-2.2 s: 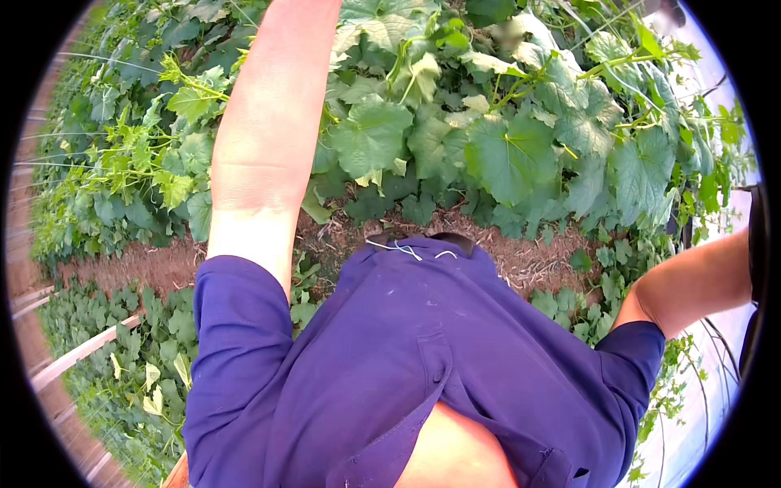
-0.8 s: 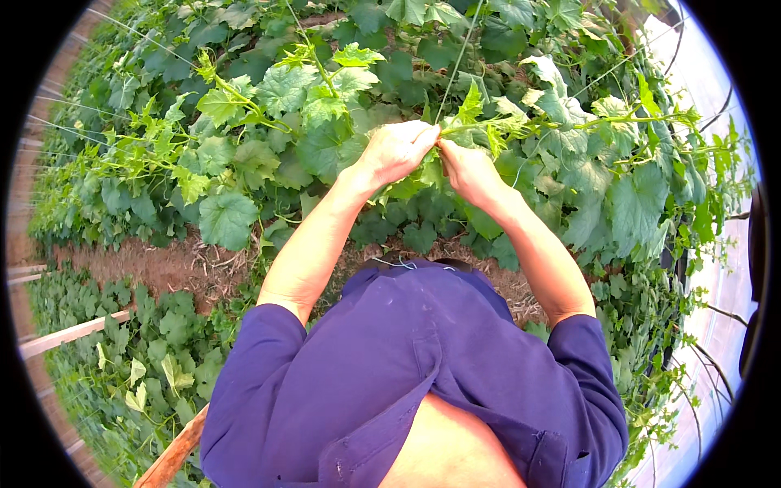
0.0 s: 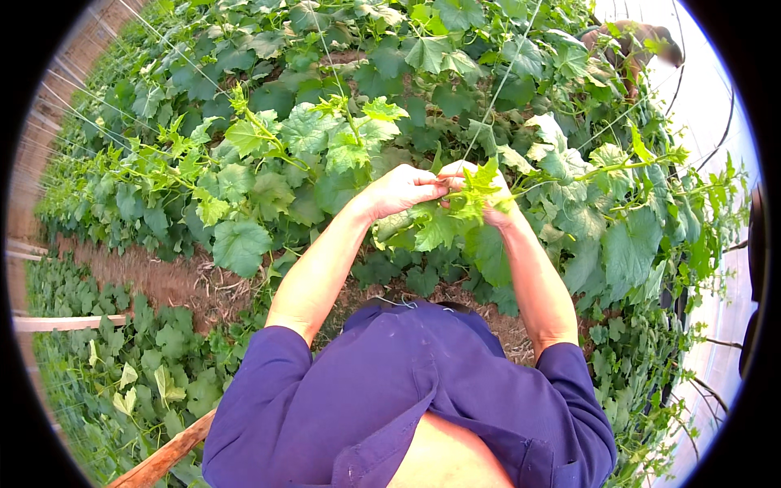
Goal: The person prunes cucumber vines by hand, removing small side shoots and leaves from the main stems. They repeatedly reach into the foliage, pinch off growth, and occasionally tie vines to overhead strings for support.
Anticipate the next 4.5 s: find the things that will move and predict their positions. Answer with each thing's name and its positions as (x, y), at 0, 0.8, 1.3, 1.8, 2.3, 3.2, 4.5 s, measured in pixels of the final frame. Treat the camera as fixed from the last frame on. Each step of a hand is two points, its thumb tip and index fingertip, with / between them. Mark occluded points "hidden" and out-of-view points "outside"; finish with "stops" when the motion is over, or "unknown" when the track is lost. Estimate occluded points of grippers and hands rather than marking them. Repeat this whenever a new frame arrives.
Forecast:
leafy cucumber vine with a slender tip: (449, 195) (443, 186) (443, 175) (442, 168) (443, 165) (456, 160) (377, 191)
thin pale green support string: (503, 83) (479, 111) (475, 99) (471, 97) (471, 95) (490, 96) hidden
left hand: (444, 192)/(450, 190) (437, 194)/(437, 185) (436, 185)/(435, 182) (431, 176)/(426, 176) (435, 174)/(430, 172) (440, 168)/(432, 168) (460, 173)/(465, 156)
right hand: (451, 180)/(443, 175) (437, 206)/(438, 198) (443, 187)/(459, 150) (453, 297)/(447, 270) (478, 255)/(481, 206) (446, 159)/(451, 150) (515, 207)/(516, 201)

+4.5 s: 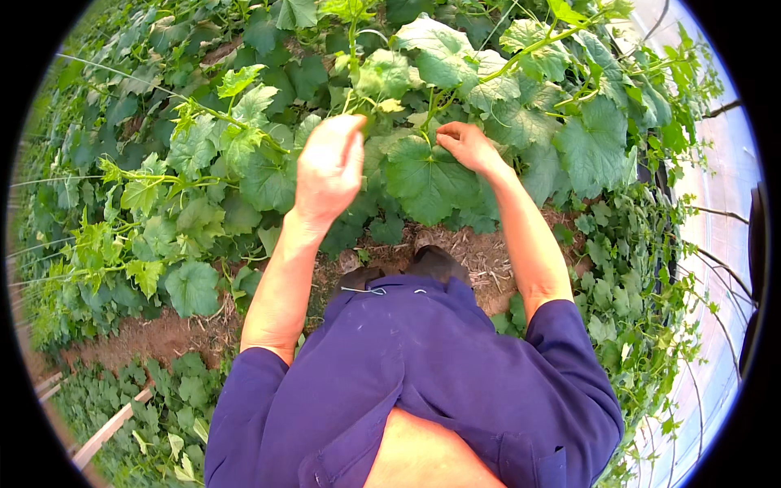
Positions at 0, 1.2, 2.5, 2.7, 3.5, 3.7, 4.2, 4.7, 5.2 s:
long cucumber vine with broad leaves: (470, 91) (454, 173) (464, 167) (468, 166) (480, 157) (485, 161) (512, 176) (511, 173) (514, 116)
left hand: (351, 130)/(350, 109) (438, 199)/(439, 197) (421, 184)/(420, 175) (424, 186)/(425, 179) (403, 174)/(401, 171) (419, 180)/(421, 177) (403, 172)/(407, 166) (407, 180)/(412, 174) (383, 148)/(387, 149)
right hand: (442, 133)/(443, 125) (515, 183)/(506, 179) (554, 206)/(552, 203) (559, 201)/(557, 198) (591, 187)/(585, 186) (590, 188)/(583, 185) (598, 184)/(591, 183) (595, 180)/(586, 178) (604, 89)/(587, 85)

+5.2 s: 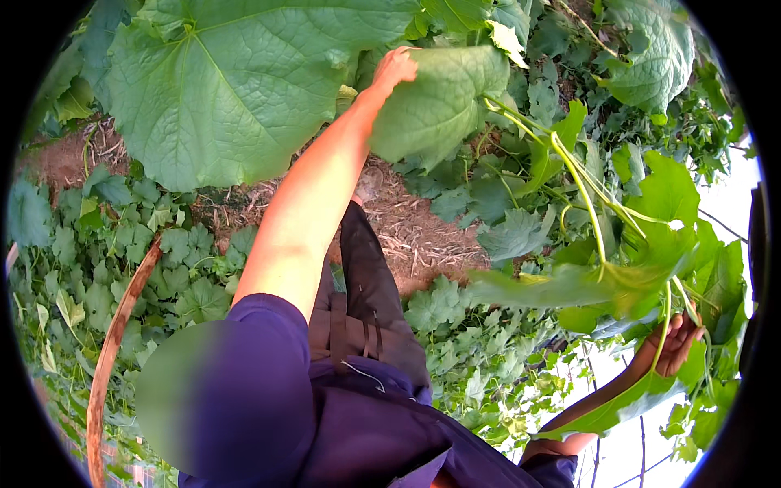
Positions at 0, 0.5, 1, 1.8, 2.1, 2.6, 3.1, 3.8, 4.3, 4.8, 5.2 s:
leafy cucumber vine with a slender tip: (427, 18) (427, 35) (426, 57) (414, 83) (418, 70) (424, 56) (416, 57) (409, 72) (408, 72) (393, 59) (442, 61)
long cucumber vine with broad leaves: (598, 195) (587, 155) (564, 97) (516, 105) (517, 111) (521, 92) (518, 109) (505, 120) (499, 128) (500, 124) (518, 136)
left hand: (422, 64)/(425, 68) (387, 90)/(375, 91) (412, 63)/(404, 78) (425, 65)/(420, 79) (445, 59)/(441, 82) (447, 60)/(436, 77) (429, 70)/(423, 83) (421, 79)/(415, 78) (421, 84)/(412, 82) (413, 87)/(404, 86) (396, 102)/(395, 94)

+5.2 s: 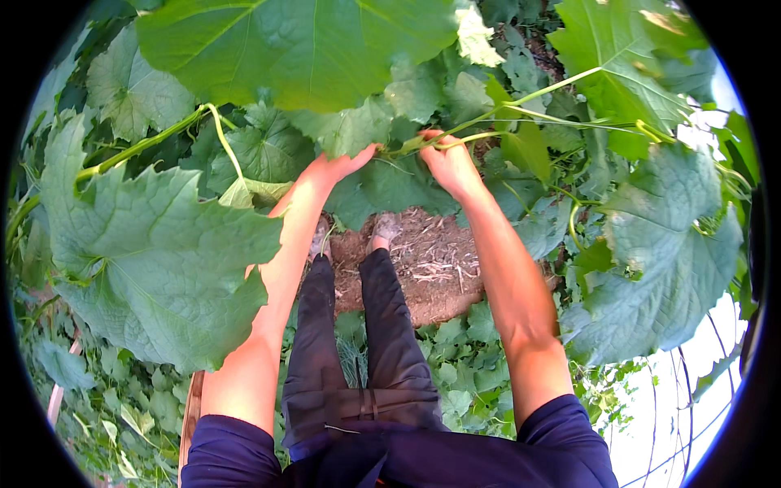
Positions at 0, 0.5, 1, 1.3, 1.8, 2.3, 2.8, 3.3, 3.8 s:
long cucumber vine with broad leaves: (500, 112) (614, 119) hidden (714, 220) (698, 151) hidden (585, 145) (600, 269) (675, 457)
left hand: (367, 133)/(364, 124) (342, 159)/(331, 153) unknown
right hand: (416, 146)/(412, 136) (528, 111)/(537, 106) (430, 141)/(438, 118) (416, 157)/(429, 129) (488, 115)/(498, 84) (487, 60)/(488, 40) (398, 162)/(401, 159) (422, 291)/(417, 276) (680, 386)/(707, 364)

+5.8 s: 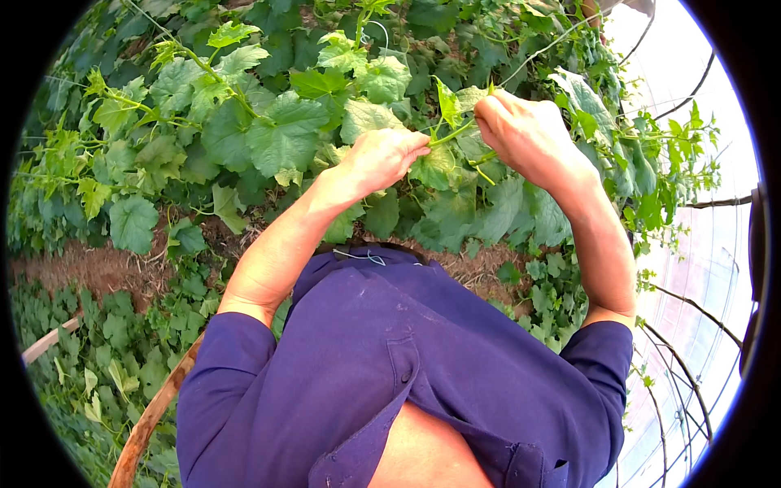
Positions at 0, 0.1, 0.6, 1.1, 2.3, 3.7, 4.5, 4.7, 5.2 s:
long cucumber vine with broad leaves: (433, 144) (433, 145) (397, 136) (434, 133) (420, 121) (418, 120) (435, 116) (429, 124) (407, 111)
thin pale green support string: (537, 54) (535, 41) (566, 59) (499, 52) (467, 30) (499, 39) (491, 42) hidden hidden
left hand: (424, 153)/(426, 143) (422, 155)/(424, 144) (395, 140)/(399, 138) (421, 134)/(419, 130) (414, 116)/(415, 100) (417, 128)/(419, 122) (424, 128)/(430, 112) (424, 127)/(421, 119) (416, 102)/(410, 97)
right hand: (492, 119)/(498, 113) (506, 92)/(522, 80) (498, 98)/(480, 94) (509, 130)/(505, 106) (432, 111)/(428, 104) (452, 83)/(446, 87) (498, 77)/(480, 66) (522, 82)/(497, 65) (394, 149)/(396, 137)

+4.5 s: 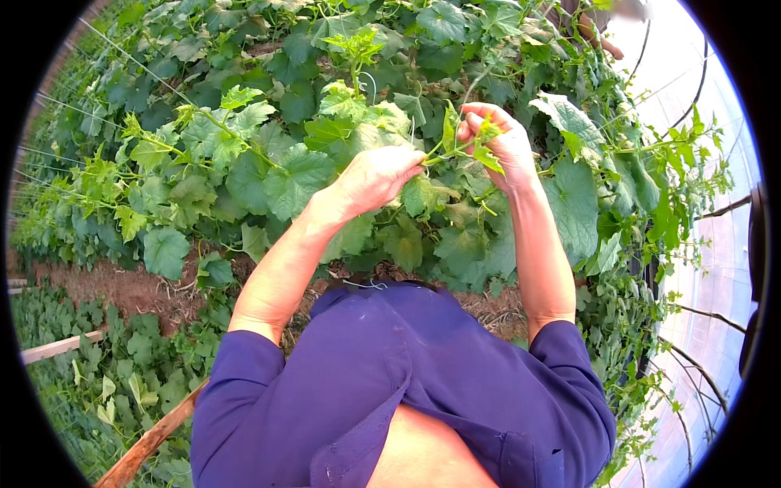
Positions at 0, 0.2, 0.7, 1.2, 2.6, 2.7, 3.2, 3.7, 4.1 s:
long cucumber vine with broad leaves: (427, 161) (426, 168) (411, 157) (423, 161) (417, 175) (413, 176) (391, 191) (386, 190) (392, 182)
left hand: (419, 173)/(423, 158) (420, 172)/(419, 165) (416, 148)/(411, 144) (433, 152)/(424, 149) (423, 166)/(419, 164) (420, 169)/(416, 166) (402, 180)/(404, 175) (396, 170)/(395, 166) (401, 165)/(398, 163)
right hand: (481, 117)/(465, 108) (504, 118)/(481, 105) (402, 193)/(405, 182) (419, 172)/(408, 177) (405, 192)/(407, 193) (401, 195)/(402, 196) (392, 213)/(387, 206) (396, 205)/(390, 201) (397, 204)/(399, 197)

